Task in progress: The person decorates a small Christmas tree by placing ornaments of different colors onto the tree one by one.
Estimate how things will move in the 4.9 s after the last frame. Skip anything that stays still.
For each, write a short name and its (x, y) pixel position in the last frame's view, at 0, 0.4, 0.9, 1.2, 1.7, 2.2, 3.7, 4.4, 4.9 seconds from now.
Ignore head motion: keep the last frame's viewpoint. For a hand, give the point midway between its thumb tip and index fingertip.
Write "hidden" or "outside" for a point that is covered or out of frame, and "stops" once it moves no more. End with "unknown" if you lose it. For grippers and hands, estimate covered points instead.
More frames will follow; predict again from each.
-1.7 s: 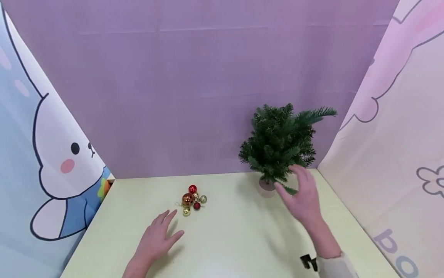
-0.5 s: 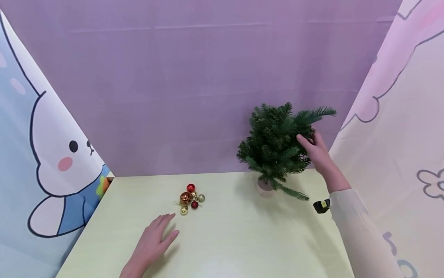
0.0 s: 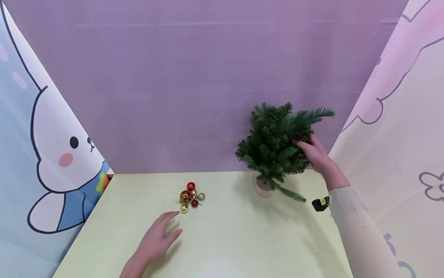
left hand: (178, 221) (191, 226) (204, 223) (211, 228) (210, 220) (213, 225) (190, 227) (196, 217) (201, 205)
right hand: (297, 135) (299, 138) (300, 136) (299, 134) (298, 136) (301, 140) (303, 120) (298, 124) (297, 123)

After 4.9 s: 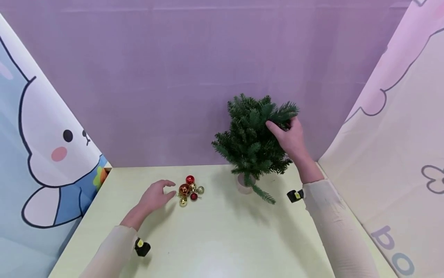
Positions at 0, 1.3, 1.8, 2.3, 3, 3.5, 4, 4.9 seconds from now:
large copper ball ornament: (185, 189) (180, 188) (180, 185) (176, 184) (179, 181) (175, 180) (179, 173) (193, 173)
left hand: (174, 189) (177, 186) (177, 187) (173, 187) (176, 184) (173, 184) (177, 174) (191, 174)

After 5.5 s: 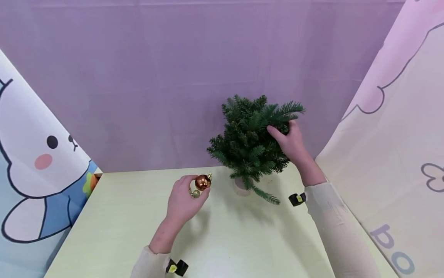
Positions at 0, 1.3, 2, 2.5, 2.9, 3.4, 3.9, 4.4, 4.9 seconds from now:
large copper ball ornament: (202, 182) (219, 175) (219, 177) (219, 178) (220, 181) (221, 183) (214, 182) (232, 187) (223, 188)
left hand: (203, 184) (220, 176) (221, 177) (221, 180) (222, 182) (223, 184) (217, 183) (220, 184) (228, 173)
right hand: (274, 123) (278, 123) (231, 173) (227, 174) (229, 176) (231, 178) (232, 168) stops

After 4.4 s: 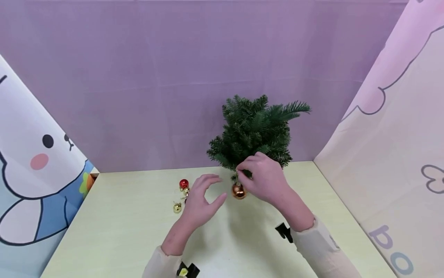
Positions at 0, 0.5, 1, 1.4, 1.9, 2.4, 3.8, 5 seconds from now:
large copper ball ornament: (239, 191) (229, 192) (227, 192) (225, 190) (231, 190) (233, 185) (233, 183) (235, 182)
left hand: (225, 188) (233, 176) (234, 177) (234, 174) (235, 174) (231, 172) (232, 169) (230, 168)

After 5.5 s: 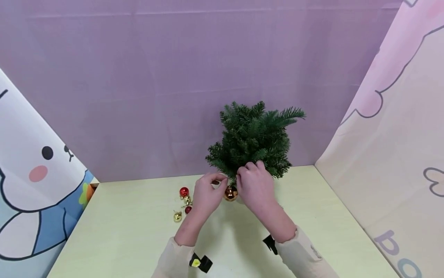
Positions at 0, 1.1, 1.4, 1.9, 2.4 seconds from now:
left hand: (226, 180) (200, 200) (185, 209) (164, 216) (162, 218)
right hand: (238, 175) (276, 154) (297, 130) (298, 110) (286, 128)

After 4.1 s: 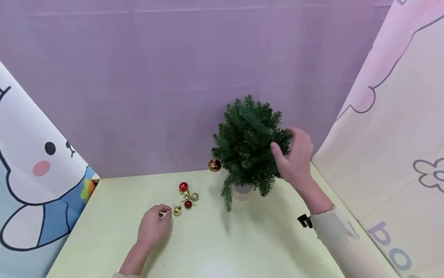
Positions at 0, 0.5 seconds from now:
right hand: (278, 134) (274, 120)

